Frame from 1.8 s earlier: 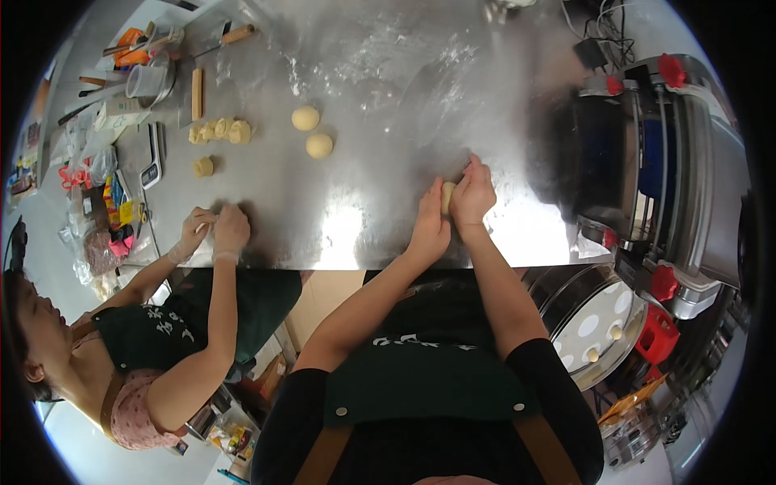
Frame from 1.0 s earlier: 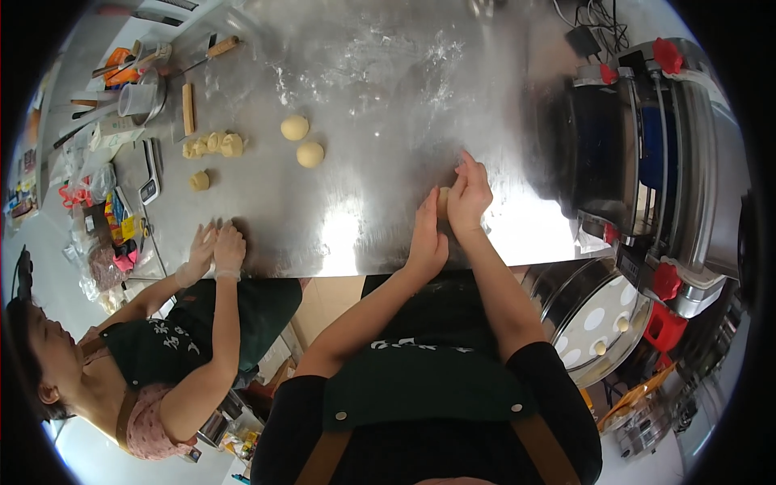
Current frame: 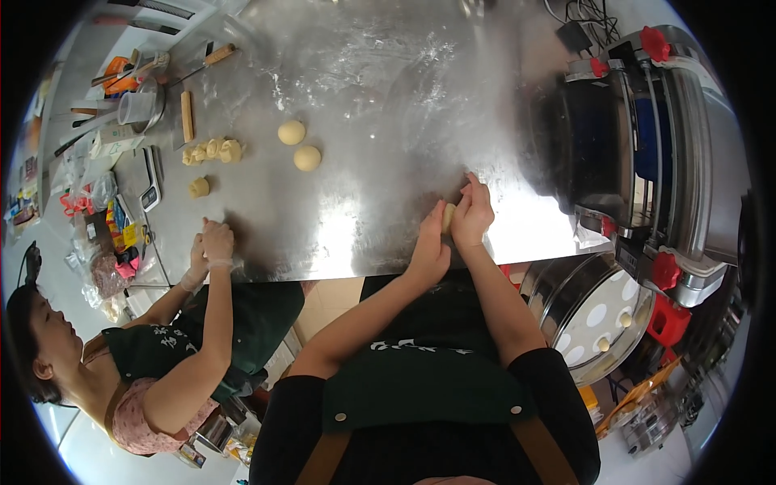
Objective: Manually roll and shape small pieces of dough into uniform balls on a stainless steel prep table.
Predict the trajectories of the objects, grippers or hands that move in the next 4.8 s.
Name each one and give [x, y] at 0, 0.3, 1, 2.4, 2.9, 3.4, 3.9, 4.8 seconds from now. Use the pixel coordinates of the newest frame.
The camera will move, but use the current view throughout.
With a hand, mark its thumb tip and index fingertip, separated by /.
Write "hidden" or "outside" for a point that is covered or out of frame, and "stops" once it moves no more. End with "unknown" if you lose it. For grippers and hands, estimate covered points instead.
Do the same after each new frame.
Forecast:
left hand: [439, 246]/[440, 204] [439, 231]/[439, 188] [438, 240]/[440, 198] [440, 228]/[438, 186] [443, 235]/[443, 193] [444, 243]/[445, 202] [445, 248]/[450, 207] [443, 227]/[447, 187]
right hand: [469, 193]/[469, 174] [472, 174]/[472, 157] [469, 187]/[471, 168] [476, 172]/[482, 159] [476, 183]/[480, 170] [474, 197]/[479, 180] [481, 203]/[487, 185] [481, 183]/[486, 167]

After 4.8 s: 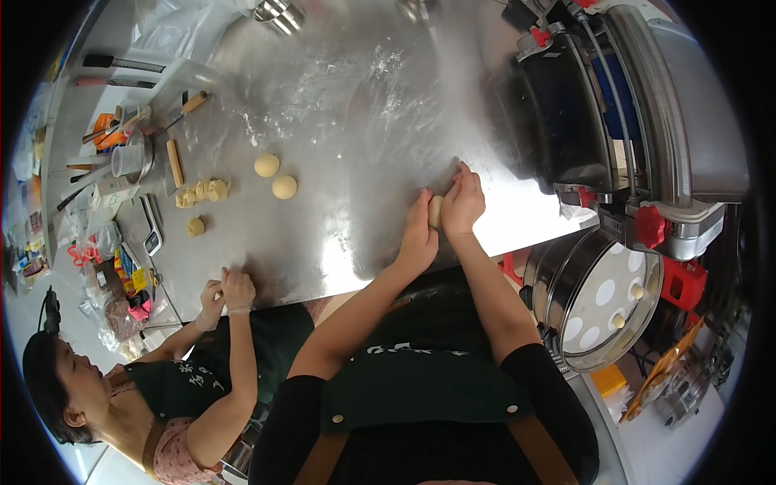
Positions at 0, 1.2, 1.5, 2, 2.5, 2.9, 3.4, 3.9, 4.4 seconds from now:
pale yellow dough ball: [436, 211] [444, 221] [446, 196] [406, 241] [399, 239] [388, 255] [363, 255] [354, 251] [354, 256]
left hand: [428, 229]/[424, 189] [453, 239]/[442, 201] [453, 222]/[433, 166] [337, 265]/[394, 169] [336, 263]/[410, 167] [326, 266]/[413, 175] [332, 291]/[366, 175] [320, 276]/[364, 186] [289, 256]/[369, 186]
right hand: [457, 180]/[460, 163] [469, 212]/[474, 195] [462, 215]/[437, 156] [380, 300]/[354, 228] [378, 260]/[347, 195] [371, 276]/[340, 225] [354, 275]/[319, 208] [334, 287]/[313, 226] [326, 306]/[302, 237]

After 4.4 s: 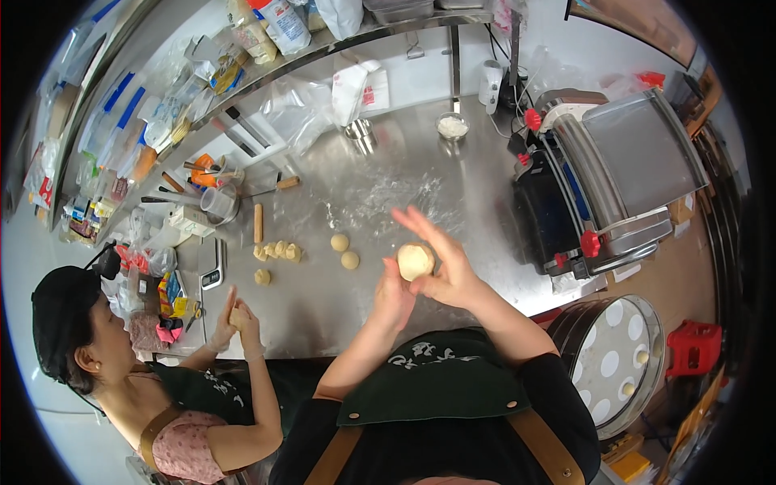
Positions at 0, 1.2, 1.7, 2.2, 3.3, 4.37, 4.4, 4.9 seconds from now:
pale yellow dough ball: [415, 261] [411, 269] [410, 270] [418, 267] [409, 302] [408, 279] stops
left hand: [379, 258]/[421, 241] [393, 281]/[422, 253] [390, 278]/[414, 247] [382, 269]/[424, 254] [415, 302]/[406, 298] [408, 295]/[397, 273] [405, 293]/[397, 273] [406, 283]/[400, 263]
right hand: [405, 265]/[396, 238] [413, 269]/[402, 243] [401, 278]/[389, 249] [408, 269]/[397, 241] [430, 297]/[433, 281] [412, 291]/[418, 265] stops

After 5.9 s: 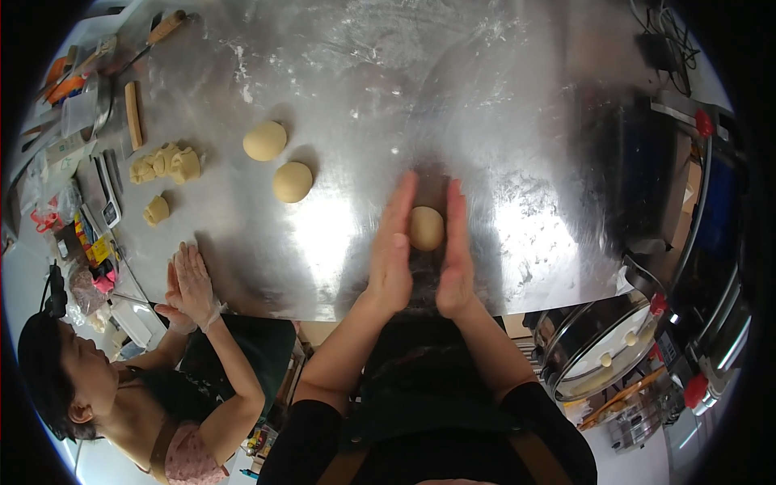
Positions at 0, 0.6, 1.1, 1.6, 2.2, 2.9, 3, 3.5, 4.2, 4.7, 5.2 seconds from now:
pale yellow dough ball: [426, 228] [428, 234] [432, 238] [435, 244] [440, 251] [437, 250] [435, 251] [431, 236] [433, 246] stops
left hand: [401, 233]/[407, 184] [407, 252]/[408, 200] [421, 271]/[425, 214] [430, 275]/[430, 209] [432, 279]/[431, 218] [426, 287]/[419, 228] [425, 281]/[418, 218] [424, 296]/[421, 230] [427, 271]/[421, 207] [404, 274]/[405, 205] [417, 276]/[423, 220]
right hand: [453, 270]/[464, 191] [462, 268]/[470, 194] [453, 264]/[460, 175] [450, 283]/[453, 196] [454, 270]/[463, 187] [455, 265]/[463, 188] [450, 281]/[460, 204] [449, 248]/[452, 172] [446, 259]/[455, 183] [455, 263]/[466, 188] [455, 249]/[460, 179]

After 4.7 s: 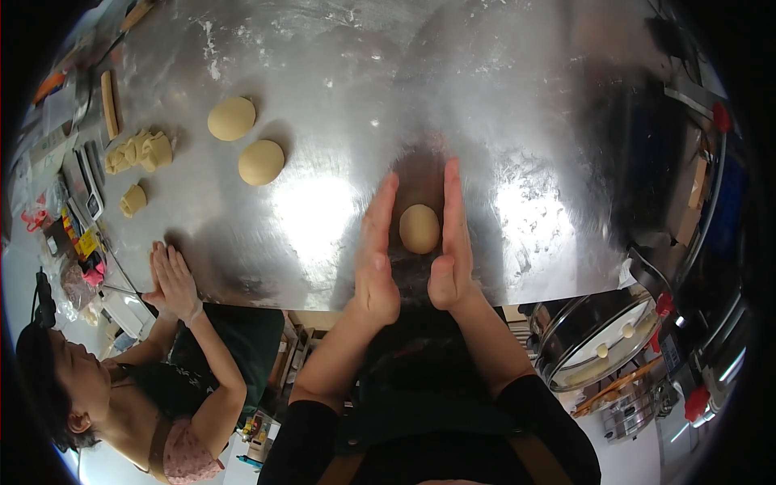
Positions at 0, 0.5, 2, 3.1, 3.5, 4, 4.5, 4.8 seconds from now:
pale yellow dough ball: [418, 229] [424, 228] [431, 231] [425, 224] [424, 215] [338, 119] [331, 123] [331, 123]
left hand: [384, 263]/[387, 185] [401, 265]/[409, 202] unknown
right hand: [442, 252]/[456, 165] [442, 235]/[450, 156] [446, 240]/[452, 155] [526, 257]/[542, 218] [500, 238]/[512, 218] [460, 243]/[467, 223] [488, 220]/[492, 210] [485, 215]/[490, 209]

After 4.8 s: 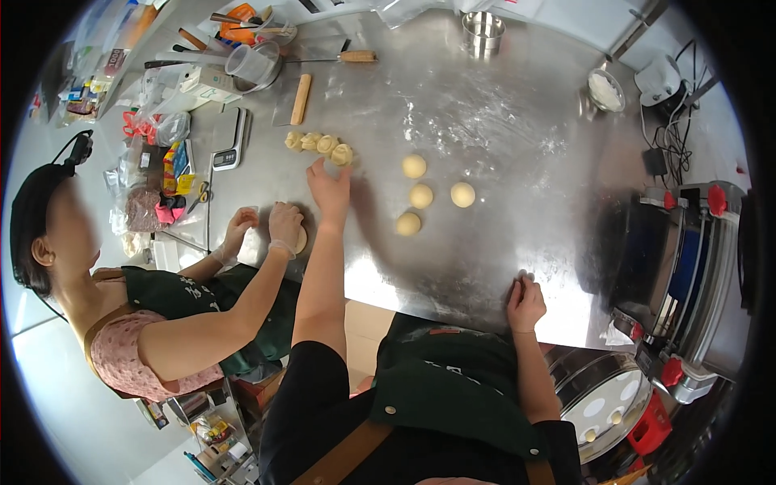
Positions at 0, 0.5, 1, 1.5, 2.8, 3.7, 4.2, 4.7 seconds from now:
cut piece of dough: [342, 154] [345, 154] [488, 257] [488, 253] [489, 247] [490, 250] [490, 255] [485, 254]
left hand: [347, 168]/[322, 159] [356, 154]/[334, 157] [484, 264]/[484, 245] [470, 288]/[485, 259] [477, 281]/[487, 248] [477, 246]/[483, 226] [484, 249]/[491, 241] [479, 252]/[481, 240]
right hand: [519, 281]/[524, 277] [521, 284]/[525, 278] [505, 283]/[511, 272] [485, 293]/[487, 266] [485, 290]/[491, 257] [503, 252]/[508, 240] [494, 226]/[498, 240] [495, 220]/[498, 225]

